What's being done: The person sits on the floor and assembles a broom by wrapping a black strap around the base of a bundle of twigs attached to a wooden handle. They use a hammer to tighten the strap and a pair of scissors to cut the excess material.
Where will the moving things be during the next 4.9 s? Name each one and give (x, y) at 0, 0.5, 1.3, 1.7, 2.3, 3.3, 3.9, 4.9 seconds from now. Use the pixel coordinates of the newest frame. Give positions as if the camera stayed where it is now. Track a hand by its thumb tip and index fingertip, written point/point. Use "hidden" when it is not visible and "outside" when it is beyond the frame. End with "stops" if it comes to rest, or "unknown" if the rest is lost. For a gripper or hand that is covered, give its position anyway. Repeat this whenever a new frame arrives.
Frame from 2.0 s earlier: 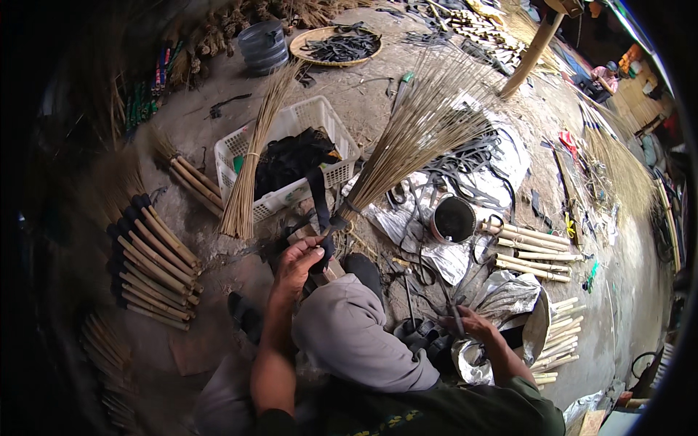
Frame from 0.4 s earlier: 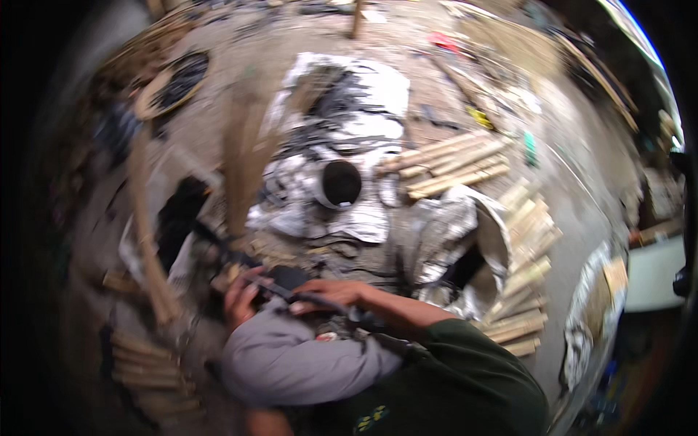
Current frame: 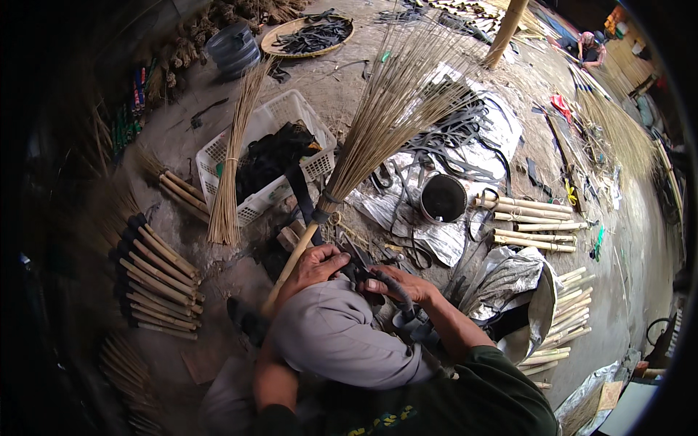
twig broom with wooden handle: (349, 169) (349, 169) (349, 169) (349, 169) (349, 169) (351, 181) (351, 186) (354, 188)
long black strap: (308, 213) (309, 213) (310, 210) (310, 216) (313, 220) (330, 207) (335, 208) (341, 213)
scissors with dark handles: (371, 274) (368, 272) (407, 286) stops
left hand: (347, 257)/(343, 264) (354, 266)/(358, 268) (330, 239)/(337, 237) (320, 244)/(327, 243) (311, 251)/(315, 244) (324, 193)/(328, 194) (325, 192)/(329, 195) (331, 197)/(333, 214)
right hand: (367, 281)/(364, 288) (364, 286)/(371, 283) (404, 270)/(407, 258) (337, 258)/(336, 256) (334, 242)/(334, 244) (346, 213)/(354, 220) (352, 212)/(361, 219) (355, 219)/(366, 227)

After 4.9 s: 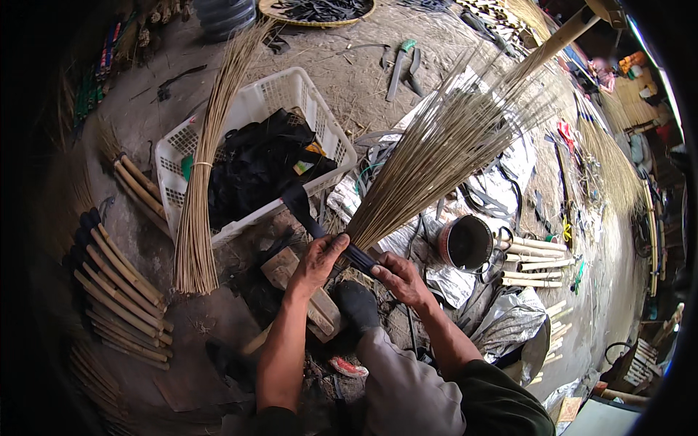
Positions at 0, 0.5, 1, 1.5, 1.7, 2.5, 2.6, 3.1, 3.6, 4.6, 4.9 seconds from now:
twig broom with wooden handle: (373, 223) (372, 232) (381, 234) (387, 238) (389, 241) (401, 244) (398, 245) (405, 238) (406, 236) (404, 241) (407, 234)
long black strap: (354, 255) (351, 255) (359, 257) (367, 260) (368, 263) (374, 265) (373, 265) (381, 264) (381, 264) (377, 273) (380, 270)
left hand: (344, 236)/(341, 254) (343, 233)/(356, 256) (351, 241)/(348, 249) (365, 271)/(350, 244) (366, 273)/(348, 244) (374, 271)/(358, 258) (369, 270)/(363, 249) (380, 265)/(369, 241) (375, 270)/(366, 232) (361, 277)/(364, 248) (367, 275)/(361, 240)
right hand: (374, 268)/(382, 274) (369, 258)/(362, 255) (371, 266)/(368, 267) (381, 277)/(391, 284) (383, 282)/(393, 293) (387, 275)/(390, 287) (388, 275)/(390, 285) (399, 276)/(401, 288) (397, 287)/(399, 301) (404, 309)/(410, 323) (407, 309)/(409, 325)

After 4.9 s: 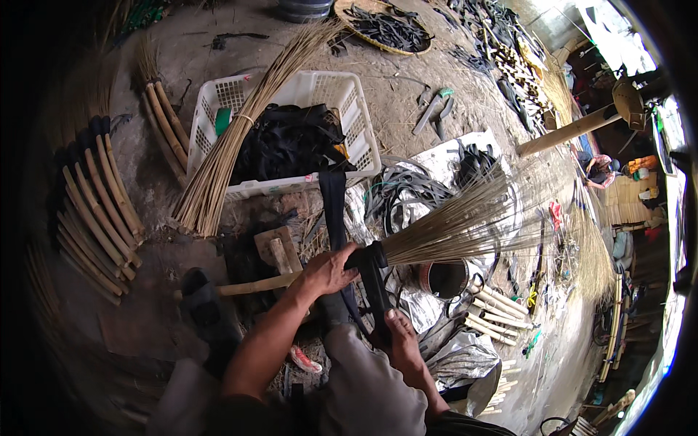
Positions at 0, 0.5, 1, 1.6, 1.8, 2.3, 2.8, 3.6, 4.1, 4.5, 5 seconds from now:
twig broom with wooden handle: (401, 247) (401, 247) (401, 244) (402, 245) (404, 249) (389, 231) (395, 225) (399, 221) (405, 232) (408, 235) (402, 233)
long black strap: (371, 270) (370, 271) (365, 270) (366, 271) (365, 272) (360, 269) (354, 260) (350, 255) (358, 262) (357, 264) (355, 269)
left hand: (354, 274)/(358, 241) (354, 272)/(352, 242) (345, 275)/(354, 248) (347, 274)/(347, 246) (352, 276)/(360, 242) (337, 263)/(339, 243) (335, 267)/(334, 238) (344, 256)/(332, 245) (346, 259)/(340, 257) (349, 265)/(338, 250) (335, 270)/(327, 270)
right hand: (385, 311)/(382, 327) (393, 323)/(388, 337) (388, 328)/(386, 342) (385, 332)/(388, 348) (382, 335)/(385, 352) (377, 334)/(384, 347) (383, 331)/(384, 348) (377, 311)/(376, 326) (388, 293)/(381, 297) (378, 314)/(374, 317) (362, 306)/(364, 318)

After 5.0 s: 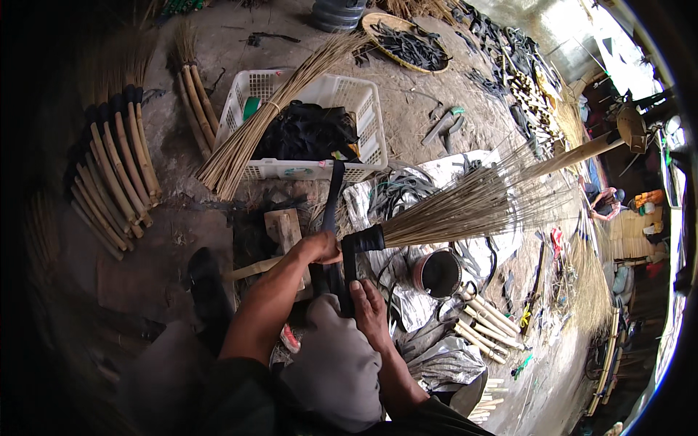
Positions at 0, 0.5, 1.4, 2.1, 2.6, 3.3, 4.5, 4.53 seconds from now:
twig broom with wooden handle: (401, 230) (399, 214) (399, 217) (388, 226) stops
long black strap: (352, 247) (354, 231) (350, 231) (347, 241) (347, 236) stops
left hand: (335, 256)/(327, 256) (347, 240)/(337, 235) (336, 251)/(331, 250) (332, 254)/(323, 255) (334, 241)/(330, 229) (340, 245)/(335, 227) stops
right hand: (355, 283)/(355, 296) (355, 252)/(365, 241) (355, 262)/(355, 277) (346, 249)/(346, 249) (343, 254)/(344, 258) (341, 251)/(343, 256) (426, 275)/(432, 277) (428, 274)/(434, 276)

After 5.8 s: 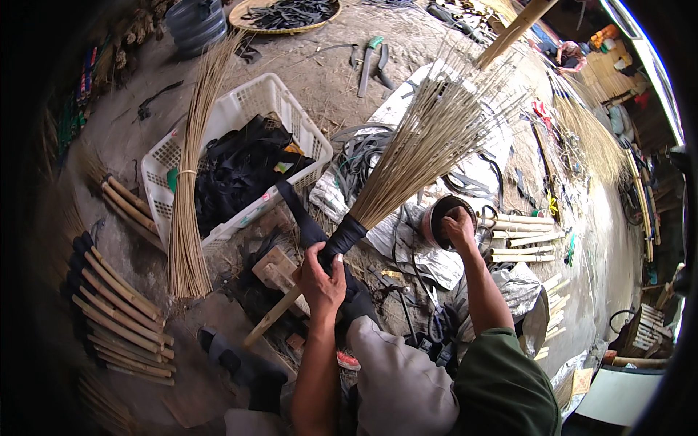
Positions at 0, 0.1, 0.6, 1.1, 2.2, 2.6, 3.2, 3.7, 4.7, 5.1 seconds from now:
small metal hammer: (402, 303) (402, 303) (402, 303) (402, 303) (402, 303) (402, 303) (402, 303) hidden hidden (412, 281)
left hand: (338, 257)/(322, 244) (339, 258)/(322, 244) (338, 258)/(323, 244) (341, 257)/(326, 244) (345, 255)/(328, 242) (345, 253)/(328, 241) (344, 257)/(328, 244) (343, 255)/(327, 245) (342, 253)/(338, 248) (341, 253)/(336, 248)
right hand: (445, 218)/(447, 218) (447, 218)/(449, 217) (443, 224)/(446, 211) (433, 217)/(438, 212) (442, 219)/(446, 220) (440, 219)/(447, 217) (442, 221)/(448, 220) (348, 256)/(352, 251) (422, 300)/(427, 300) (416, 296)/(416, 298)

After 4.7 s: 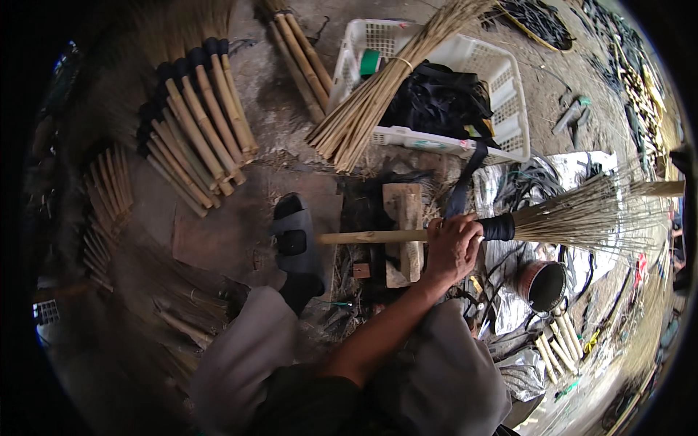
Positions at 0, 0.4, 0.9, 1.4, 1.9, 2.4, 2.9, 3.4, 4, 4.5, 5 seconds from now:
long black strap: (493, 228) (491, 228) (489, 226) (489, 226) (486, 228) (487, 226) (480, 225) (473, 229) (472, 234) stops
scissors with dark handles: (484, 342) (484, 342) (484, 342) (484, 342) (484, 342) (484, 342) (484, 342) (484, 342) (486, 336) (473, 338) (475, 356)
small metal hammer: hidden (490, 303) (484, 263) (502, 274) (492, 285) (487, 261) (494, 276) hidden hidden hidden hidden
left hand: (477, 238)/(479, 232) (473, 236)/(475, 230) (469, 235)/(471, 228) (471, 236)/(471, 228) (468, 242)/(466, 219) (467, 241)/(466, 219) (440, 221)/(437, 208) (431, 237)/(427, 240) (444, 227)/(444, 225) (437, 216)/(441, 218) (446, 238)/(444, 239)
right hand: (471, 323)/(473, 326) (480, 317)/(476, 318) (478, 280)/(478, 283) (487, 285)/(483, 288) (483, 297)/(487, 293) (477, 277)/(483, 281) (487, 284)/(482, 284) (451, 242)/(450, 240) (479, 335)/(484, 336) (454, 350)/(471, 350) (464, 364)/(466, 358)

